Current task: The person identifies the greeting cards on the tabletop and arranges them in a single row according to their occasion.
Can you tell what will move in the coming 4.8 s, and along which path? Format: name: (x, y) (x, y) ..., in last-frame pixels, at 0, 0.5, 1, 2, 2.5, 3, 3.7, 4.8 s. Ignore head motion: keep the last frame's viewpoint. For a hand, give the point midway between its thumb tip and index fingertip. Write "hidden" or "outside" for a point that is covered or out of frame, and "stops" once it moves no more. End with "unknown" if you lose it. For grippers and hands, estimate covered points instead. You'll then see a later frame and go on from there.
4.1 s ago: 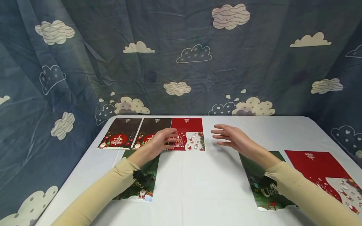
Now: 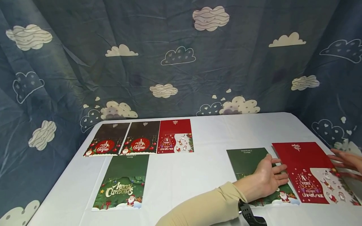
red Christmas card: (311, 169) (307, 163) (290, 156) (253, 144) (238, 140) (224, 136) (212, 132) (209, 134)
left hand: (280, 156) (278, 150) (261, 142) (229, 131) (215, 128) (203, 126) (194, 123) (192, 124)

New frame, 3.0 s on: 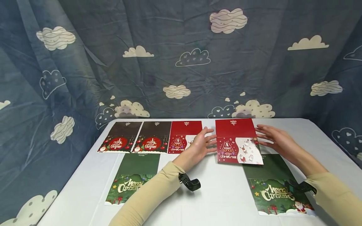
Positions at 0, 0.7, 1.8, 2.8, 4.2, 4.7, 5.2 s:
red Christmas card: (237, 139) (224, 135) (220, 136) stops
left hand: (215, 128) (206, 125) (203, 126) (204, 125) (210, 139) (227, 154) (242, 170)
right hand: (264, 126) (245, 122) (241, 125) unknown

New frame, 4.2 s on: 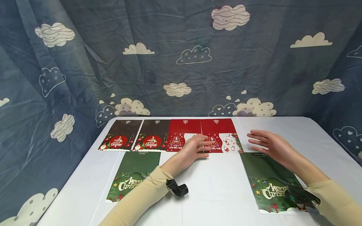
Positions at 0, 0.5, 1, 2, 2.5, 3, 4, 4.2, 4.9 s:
green Merry Christmas card: (270, 180) (270, 180) (270, 180) (270, 180) (276, 182) (275, 167) (259, 144) (259, 141) (259, 133)
left hand: (211, 137) (228, 153) (243, 168) (247, 168) (249, 167) (246, 155) (237, 135) (237, 131) (239, 124)
right hand: (257, 131) (275, 141) (288, 155) (303, 170) (306, 169) unknown

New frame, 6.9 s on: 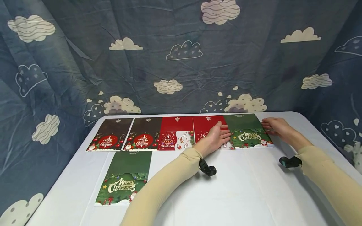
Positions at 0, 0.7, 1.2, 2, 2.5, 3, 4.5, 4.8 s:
left hand: (230, 123) (229, 125) (220, 129) (200, 136) (165, 140) (135, 146) (106, 161) (109, 164)
right hand: (266, 120) (272, 118) (268, 119) (237, 129) (216, 135) (197, 141) (163, 167) (159, 169)

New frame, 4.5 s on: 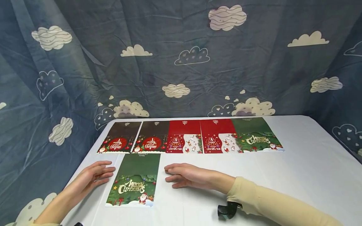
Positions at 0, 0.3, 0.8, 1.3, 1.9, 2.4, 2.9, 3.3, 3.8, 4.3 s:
green Merry Christmas card: (135, 177) (135, 177) (136, 178) (139, 182) (142, 188) (146, 185) (153, 182) (160, 177) (175, 170) (186, 166)
left hand: (116, 163) (119, 165) (122, 167) (124, 171) (124, 172) (126, 171) (132, 169) (139, 165) (153, 161) (163, 158)
right hand: (172, 169) (168, 171) (166, 172) (169, 175) (176, 178) (179, 176) (185, 173) (192, 168) (206, 160) (216, 156)

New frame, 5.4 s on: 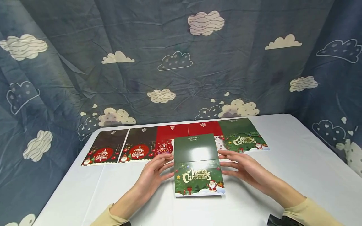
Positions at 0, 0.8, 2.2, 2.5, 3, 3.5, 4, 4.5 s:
green Merry Christmas card: (197, 163) (210, 160) (237, 154) (242, 151) (247, 143) (252, 137) (257, 133) (263, 130)
left hand: (174, 157) (188, 153) (214, 147) (221, 143) (226, 134) (231, 128) (237, 126) (243, 120)
right hand: (227, 151) (240, 149) (266, 145) (272, 143) (276, 137) (283, 132) (290, 128) (296, 122)

